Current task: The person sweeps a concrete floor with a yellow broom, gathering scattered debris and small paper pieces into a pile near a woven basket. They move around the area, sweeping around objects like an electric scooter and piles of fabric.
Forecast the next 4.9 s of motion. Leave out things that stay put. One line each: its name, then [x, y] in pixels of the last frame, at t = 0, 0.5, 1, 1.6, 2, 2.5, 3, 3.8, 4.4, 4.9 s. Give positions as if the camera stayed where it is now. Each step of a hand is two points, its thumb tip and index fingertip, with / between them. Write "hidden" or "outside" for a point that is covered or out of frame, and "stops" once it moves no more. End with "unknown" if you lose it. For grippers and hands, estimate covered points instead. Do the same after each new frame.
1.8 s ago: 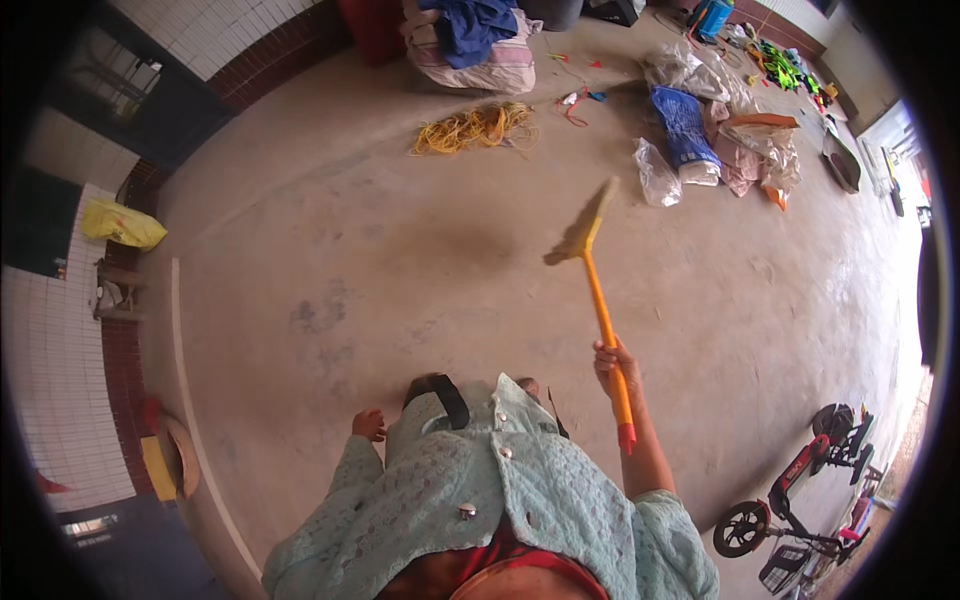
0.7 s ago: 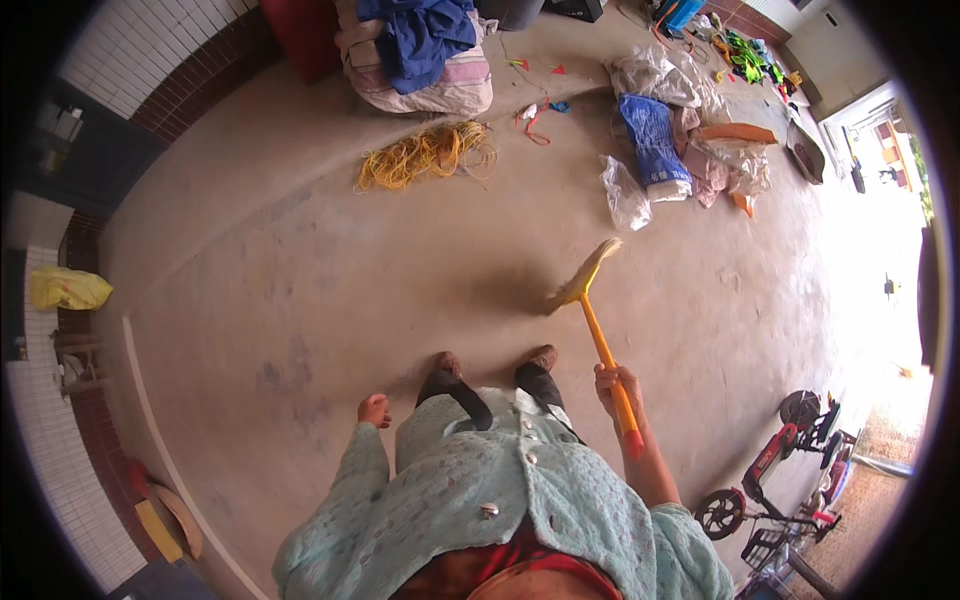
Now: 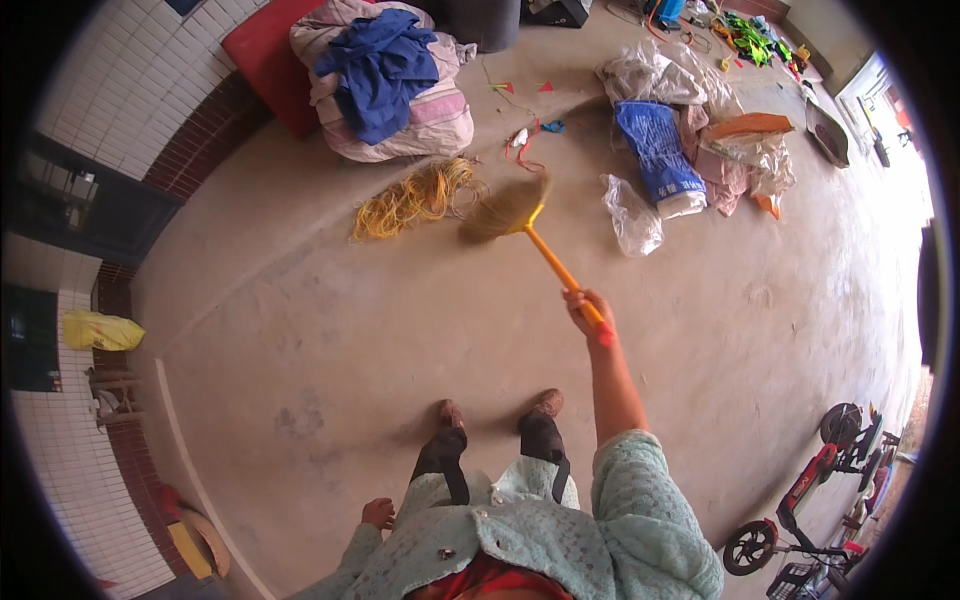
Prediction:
yellow broom: [545, 250] [623, 365] [638, 413] [710, 299] [599, 175] [537, 162] [599, 118] [592, 134] [606, 169] [608, 61]
clear plastic bag: [631, 217] [655, 243] [692, 271] [680, 235] [614, 124] [581, 111] [600, 118] stops
short red cord: [528, 157] [528, 157] [528, 157] [528, 157] [528, 157] [528, 157] hidden hidden [601, 66] outside
small white scrap: [519, 138] [519, 138] [519, 138] [519, 138] [519, 138] [519, 138] [549, 114] [575, 97] [592, 105] [592, 105]
left hand: [391, 504]/[390, 498] [391, 456]/[393, 452] [408, 418]/[409, 411] [409, 433]/[408, 427] [448, 370]/[448, 369] [439, 332]/[440, 332] [471, 350]/[468, 350] [464, 334]/[461, 335] [468, 292]/[465, 293] [460, 306]/[459, 307]
right hand: [580, 294]/[571, 290] [628, 446]/[621, 439] [633, 486]/[635, 474] [704, 345]/[705, 349] [651, 261]/[640, 249] [605, 179]/[592, 179] [661, 159]/[645, 152] [619, 193]/[620, 181] [649, 223]/[642, 209] [632, 111]/[629, 100]

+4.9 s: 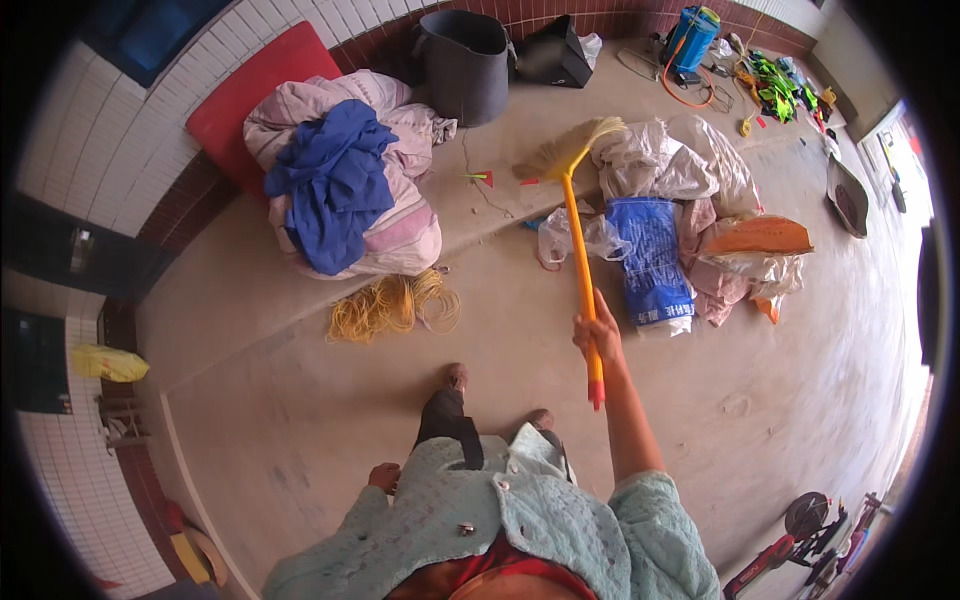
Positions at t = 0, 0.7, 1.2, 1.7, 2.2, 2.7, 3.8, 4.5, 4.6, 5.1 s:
yellow broom: [576, 232] [483, 310] [478, 288] [503, 349] [477, 325] [515, 378] [507, 391] [556, 443] [554, 448] [561, 453]
small red paper flag: [486, 178] [486, 178] [486, 178] [513, 285] hidden hidden hidden hidden hidden hidden
small red paper flag: [530, 181] [540, 264] [545, 324] [545, 324] [545, 324] [545, 324] [545, 324] [576, 353] [594, 383] [610, 391]
left hand: [400, 471]/[402, 466] [364, 407]/[368, 407] [365, 412]/[370, 410] [362, 411]/[367, 405] [362, 414]/[365, 408] [369, 417]/[372, 413] [378, 413]/[381, 408] [387, 402]/[390, 397] [389, 402]/[391, 397] [382, 397]/[386, 393]
right hand: [586, 322]/[594, 289] [504, 400]/[504, 380] [501, 422]/[510, 388] [525, 433]/[521, 419] [483, 408]/[487, 385] [527, 503]/[542, 470] [511, 513]/[522, 486] [539, 527]/[547, 506] [531, 548]/[543, 523] [538, 516]/[552, 502]

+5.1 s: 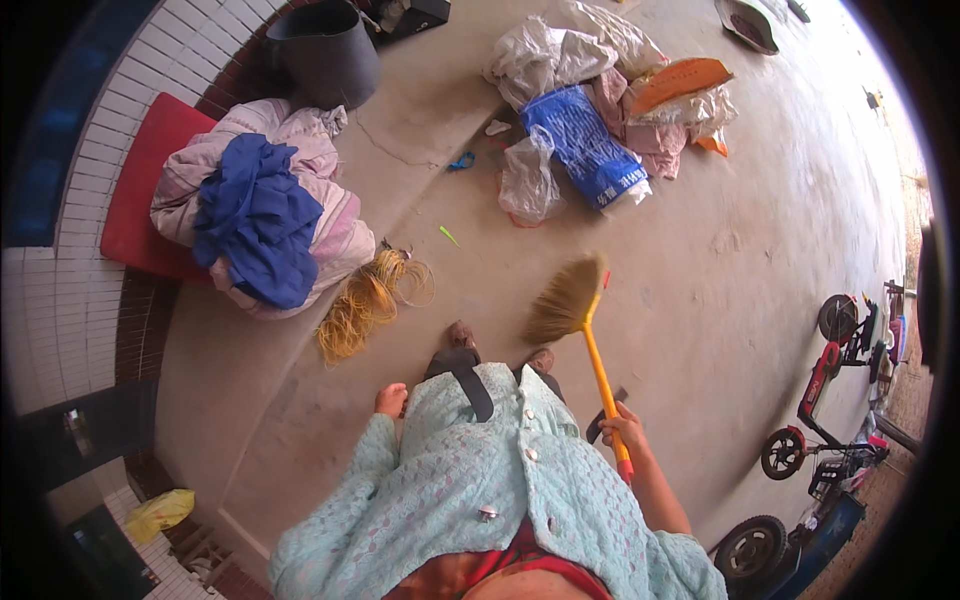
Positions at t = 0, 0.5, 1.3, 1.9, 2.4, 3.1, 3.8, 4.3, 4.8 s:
yellow broom: [594, 354] [558, 266] [495, 288] [598, 337] [680, 336] [670, 377] [652, 434] [682, 351] [730, 404]
clear plastic bag: [528, 178] [518, 176] [485, 106] stops
small red paper flag: hidden [587, 292] [587, 292] [587, 292] [587, 292] [587, 292] [587, 292] [587, 292] [719, 287]
small red paper flag: [605, 280] [716, 265] stops
small green stick: [449, 235] [449, 235] [561, 244] [643, 254] [670, 258] [699, 263] [699, 263] [699, 263] hidden
left hand: [404, 391]/[406, 386] [403, 390]/[405, 385] [390, 408]/[391, 403] [410, 383]/[410, 377] [413, 368]/[412, 363] [439, 337]/[439, 331] [493, 258]/[493, 258] [490, 220]/[490, 218] [533, 231]/[532, 230]
right hand: [605, 422]/[610, 403] [583, 314]/[578, 311] [525, 341]/[526, 324] [617, 442]/[623, 410] [672, 405]/[680, 383] [662, 444]/[672, 422] [603, 488]/[609, 481] [662, 363]/[659, 363] [681, 435]/[687, 430]

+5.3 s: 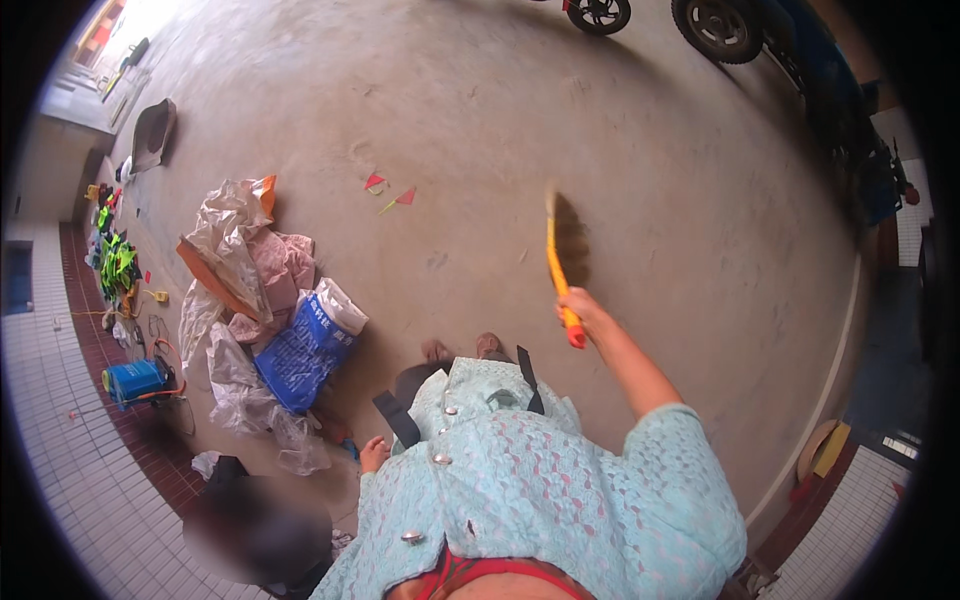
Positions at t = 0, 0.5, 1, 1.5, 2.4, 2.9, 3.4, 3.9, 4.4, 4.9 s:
yellow broom: [557, 265] [490, 177] [630, 218] [549, 173] [646, 185] [590, 95] [704, 117] [652, 86] [569, 22] [620, 16]
left hand: [382, 441]/[381, 434] [377, 368]/[378, 364] [383, 285]/[386, 283] unknown
right hand: [559, 302]/[562, 301] [530, 243]/[530, 230] [622, 267]/[627, 259] [545, 211]/[549, 209] [633, 223]/[636, 220] [626, 158]/[617, 147] [715, 162]/[717, 161] [656, 113]/[658, 113] [623, 57]/[611, 56] [650, 30]/[649, 27]

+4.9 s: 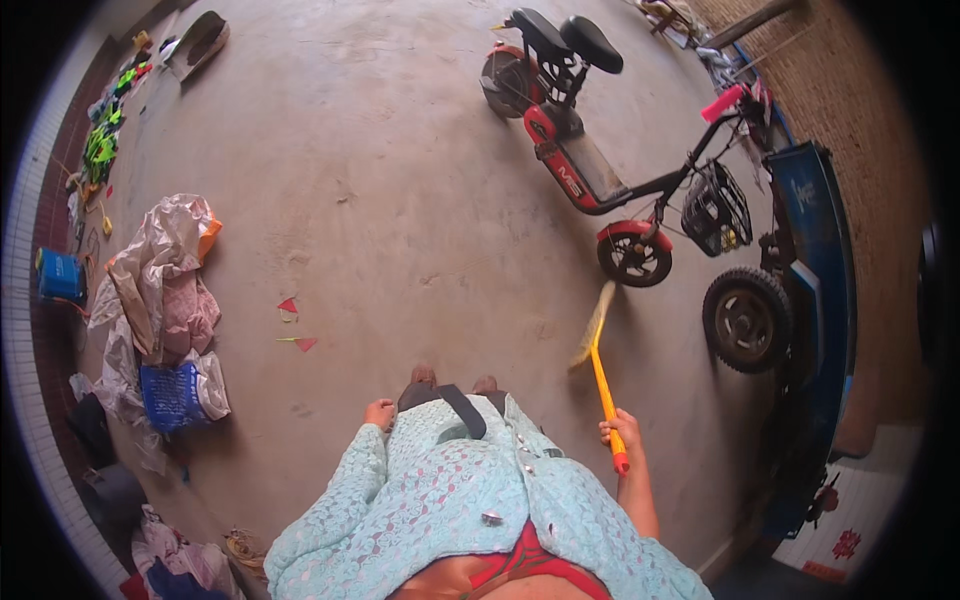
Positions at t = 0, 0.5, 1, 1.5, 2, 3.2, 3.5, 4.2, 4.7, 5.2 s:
yellow broom: [600, 375] [559, 280] [489, 173] [519, 216] [440, 169] [406, 263] [400, 170] [309, 345] [296, 235] [242, 320]
left hand: [392, 409]/[393, 404] [376, 407]/[374, 403] [411, 418]/[408, 413] [421, 404]/[417, 400] [450, 406]/[446, 404] [482, 438]/[478, 437] [463, 426]/[458, 425] [474, 440]/[470, 441] [394, 432]/[393, 429] [410, 453]/[415, 447]
right hand: [606, 422]/[612, 413] [570, 299]/[572, 303] [532, 202]/[528, 201] [534, 199]/[530, 206] [458, 153]/[452, 159] [446, 239]/[438, 239] [431, 174]/[427, 169] [334, 317]/[331, 322] [318, 216]/[321, 221] [283, 280]/[272, 288]

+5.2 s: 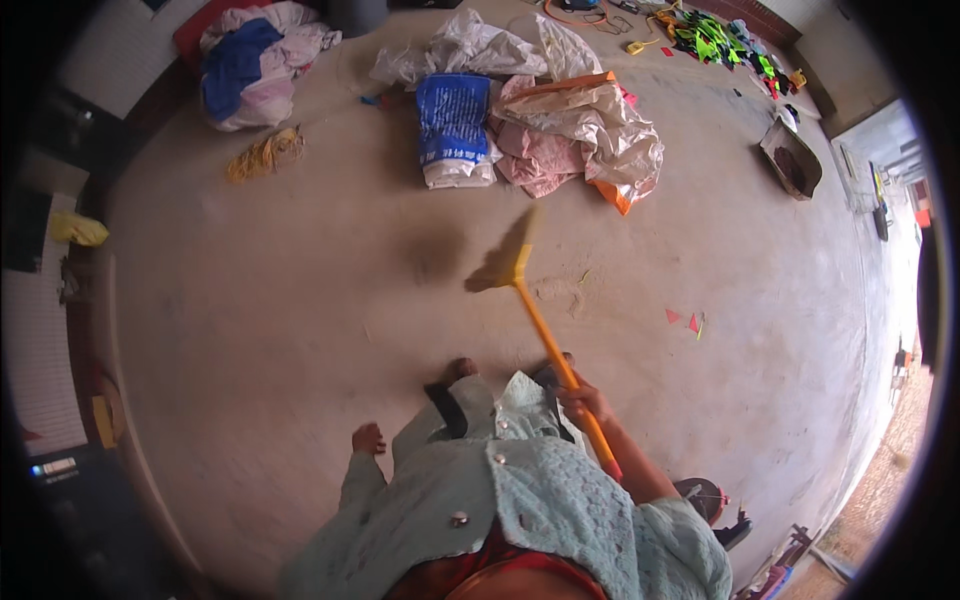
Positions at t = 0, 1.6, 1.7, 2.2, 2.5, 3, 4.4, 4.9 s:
yellow broom: [538, 319] [472, 283] [485, 273] [683, 307] [687, 349] [714, 354] [779, 267] [750, 200]
left hand: [375, 426]/[380, 429] [395, 441]/[393, 436] [390, 443]/[389, 437] [429, 380]/[429, 375] [457, 360]/[456, 354] [468, 345]/[465, 341] [611, 251]/[602, 250] [630, 222]/[622, 223]
right hand: [570, 393]/[563, 365] [499, 329]/[487, 317] [505, 301]/[497, 298] [674, 338]/[674, 329] [682, 419]/[683, 397] [708, 393]/[712, 382] [784, 302]/[779, 293] [765, 230]/[763, 227]

